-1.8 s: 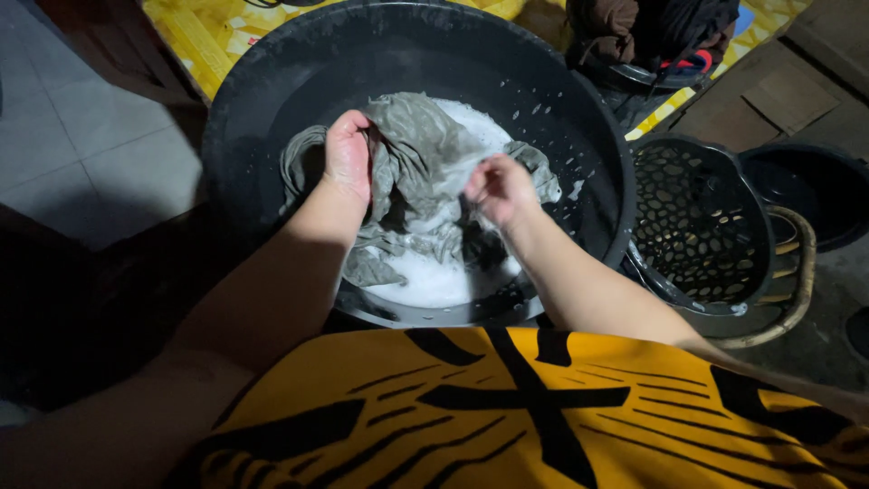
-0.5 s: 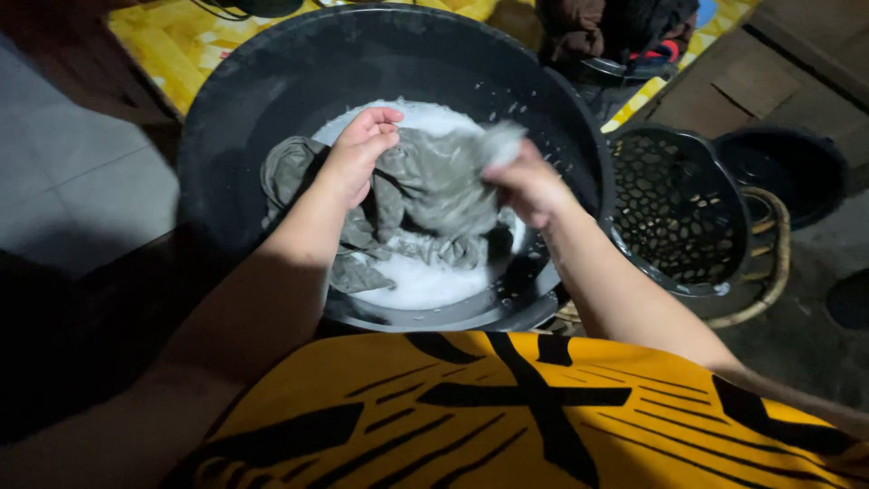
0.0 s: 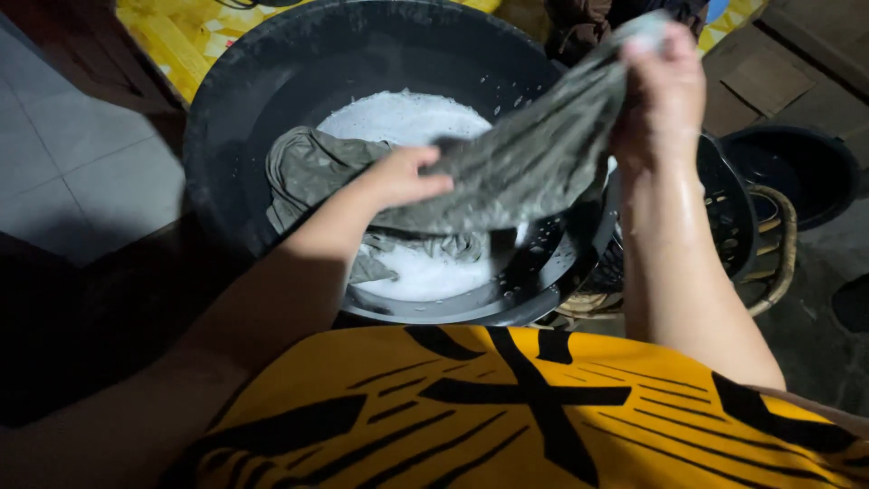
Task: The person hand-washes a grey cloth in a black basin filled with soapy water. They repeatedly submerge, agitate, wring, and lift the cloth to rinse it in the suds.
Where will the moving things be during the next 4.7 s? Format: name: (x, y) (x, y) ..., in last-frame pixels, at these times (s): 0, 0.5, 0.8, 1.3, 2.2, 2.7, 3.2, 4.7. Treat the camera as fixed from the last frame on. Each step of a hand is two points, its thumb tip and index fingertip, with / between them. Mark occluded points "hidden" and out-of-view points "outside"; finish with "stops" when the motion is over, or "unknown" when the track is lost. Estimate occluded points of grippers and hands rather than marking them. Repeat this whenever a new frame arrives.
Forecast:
grey cloth: (468, 183) (393, 186) (420, 183) (398, 177) (398, 153) (404, 145) (421, 140) (407, 150)
left hand: (445, 191)/(443, 174) (508, 158)/(492, 157) (430, 109)/(410, 125) (395, 216)/(399, 216) (426, 220)/(411, 200) (521, 173)/(510, 156) (408, 104)/(395, 132) (497, 122)/(489, 126)
right hand: (630, 52)/(636, 37) (513, 153)/(490, 151) (492, 103)/(493, 111) (472, 262)/(445, 234) (456, 236)/(460, 226) (520, 115)/(494, 111) (506, 104)/(503, 101) (489, 91)/(468, 100)

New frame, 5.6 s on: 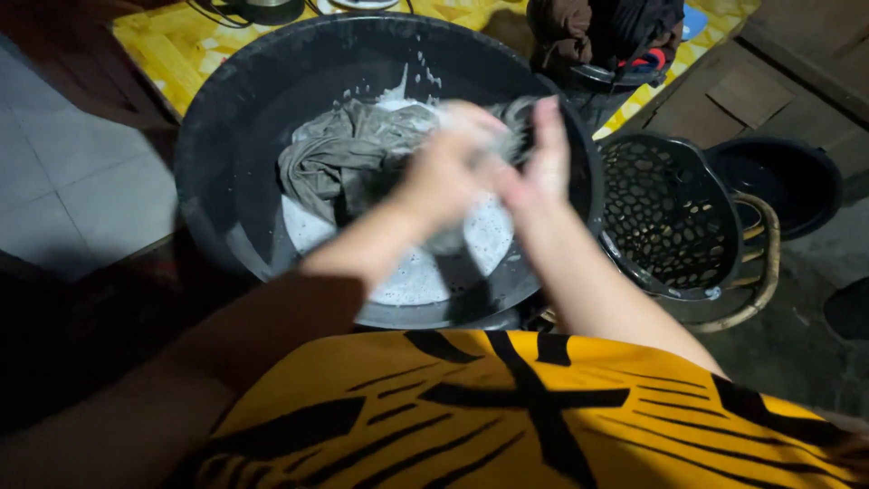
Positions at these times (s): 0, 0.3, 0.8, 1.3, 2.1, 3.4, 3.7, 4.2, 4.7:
grey cloth: (391, 163) (396, 160) (428, 156) (410, 193) (397, 178) (406, 186) (403, 183) (412, 190) (398, 193)
left hand: (496, 161)/(484, 148) (497, 149)/(486, 139) (363, 128)/(375, 136) (387, 202)/(392, 183) (429, 270)/(418, 218) (415, 222)/(415, 218) (433, 217)/(438, 188) (421, 158)/(407, 140) (481, 186)/(480, 180)
right hand: (543, 100)/(506, 116) (434, 150)/(443, 159) (554, 107)/(534, 101) (482, 239)/(490, 233) (459, 261)/(438, 222) (443, 266)/(450, 227) (452, 201)/(447, 200) (519, 144)/(495, 144) (456, 171)/(438, 169)

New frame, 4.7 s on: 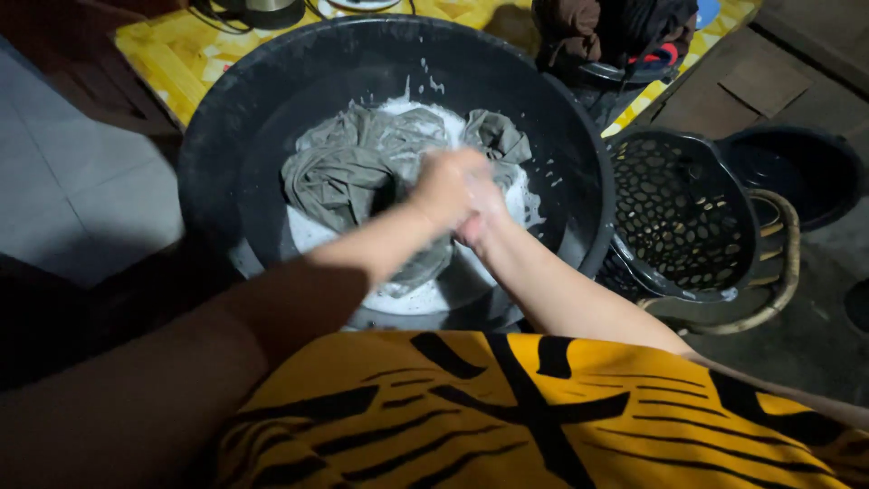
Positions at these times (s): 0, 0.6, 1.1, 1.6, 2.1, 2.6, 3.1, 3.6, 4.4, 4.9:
grey cloth: (396, 177) (431, 160) (398, 157) (423, 155) (386, 160) (414, 180) (406, 168) (396, 162) (410, 177) (414, 172)
left hand: (479, 167)/(478, 161) (442, 171)/(439, 158) (459, 124)/(452, 119) (475, 180)/(468, 152) (470, 141)/(457, 138) (419, 149)/(415, 161) (438, 201)/(432, 176) (498, 155)/(477, 141) (363, 186)/(335, 172) (347, 128)/(359, 130)
right hand: (455, 152)/(436, 151) (569, 87)/(548, 90) (478, 132)/(456, 131) (567, 97)/(518, 102) (487, 127)/(469, 131) (486, 185)/(498, 151) (456, 193)/(458, 189) (498, 146)/(475, 138) (504, 175)/(509, 154) (447, 203)/(445, 195)

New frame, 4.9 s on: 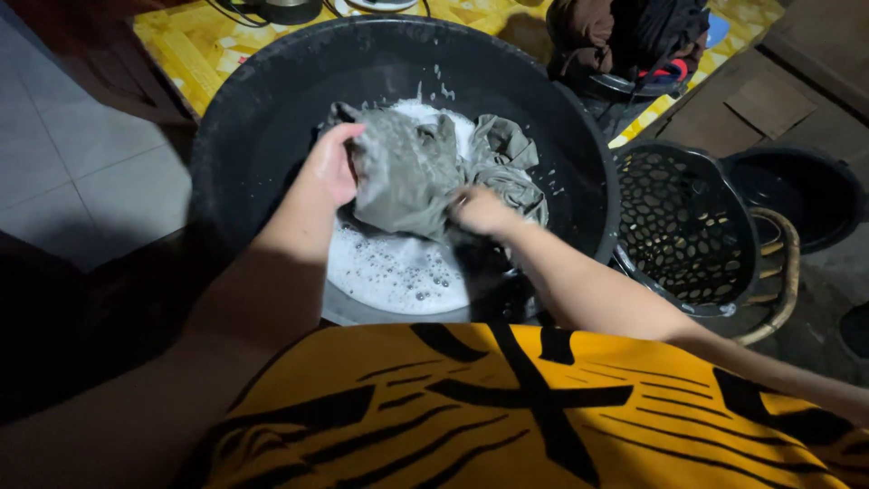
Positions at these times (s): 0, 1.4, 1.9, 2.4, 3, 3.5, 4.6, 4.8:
grey cloth: (428, 174) (428, 155) (435, 160) (435, 86) (439, 152) (430, 129) (427, 165) (431, 174)
left hand: (365, 128)/(376, 131) (376, 193)/(363, 186) (409, 183)/(406, 180) outside (498, 143)/(471, 150) (329, 26)/(354, 26) (498, 140)/(485, 121) (486, 147)/(477, 131)
right hand: (458, 207)/(457, 199) (479, 231)/(461, 209) (467, 230)/(463, 213) (562, 118)/(560, 121) (487, 120)/(464, 124) (500, 201)/(501, 176) (497, 128)/(485, 130) (490, 140)/(474, 145)

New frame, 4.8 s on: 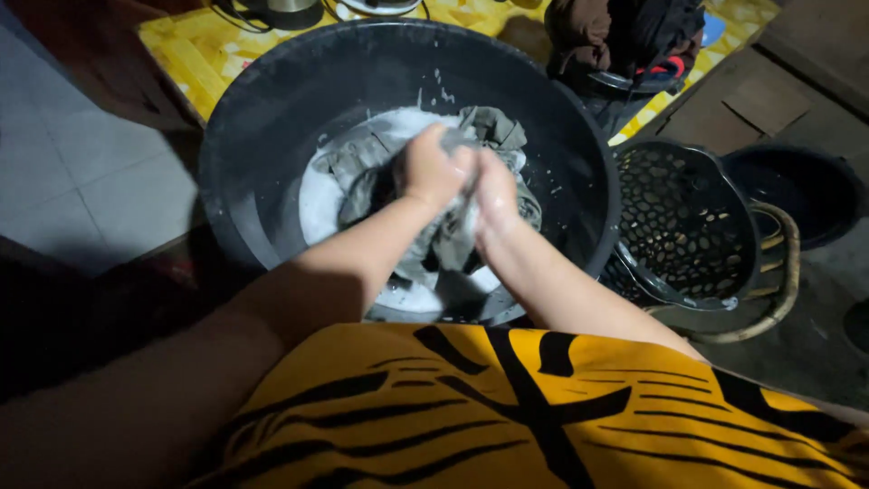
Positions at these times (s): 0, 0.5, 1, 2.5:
grey cloth: (428, 187) (474, 177) (538, 126) (423, 163)
left hand: (481, 161)/(471, 145) (429, 197)/(416, 172) (377, 51)/(373, 42) (287, 106)/(294, 108)
right hand: (486, 152)/(469, 157) (590, 69)/(553, 87) (791, 4)/outside (582, 125)/(575, 128)

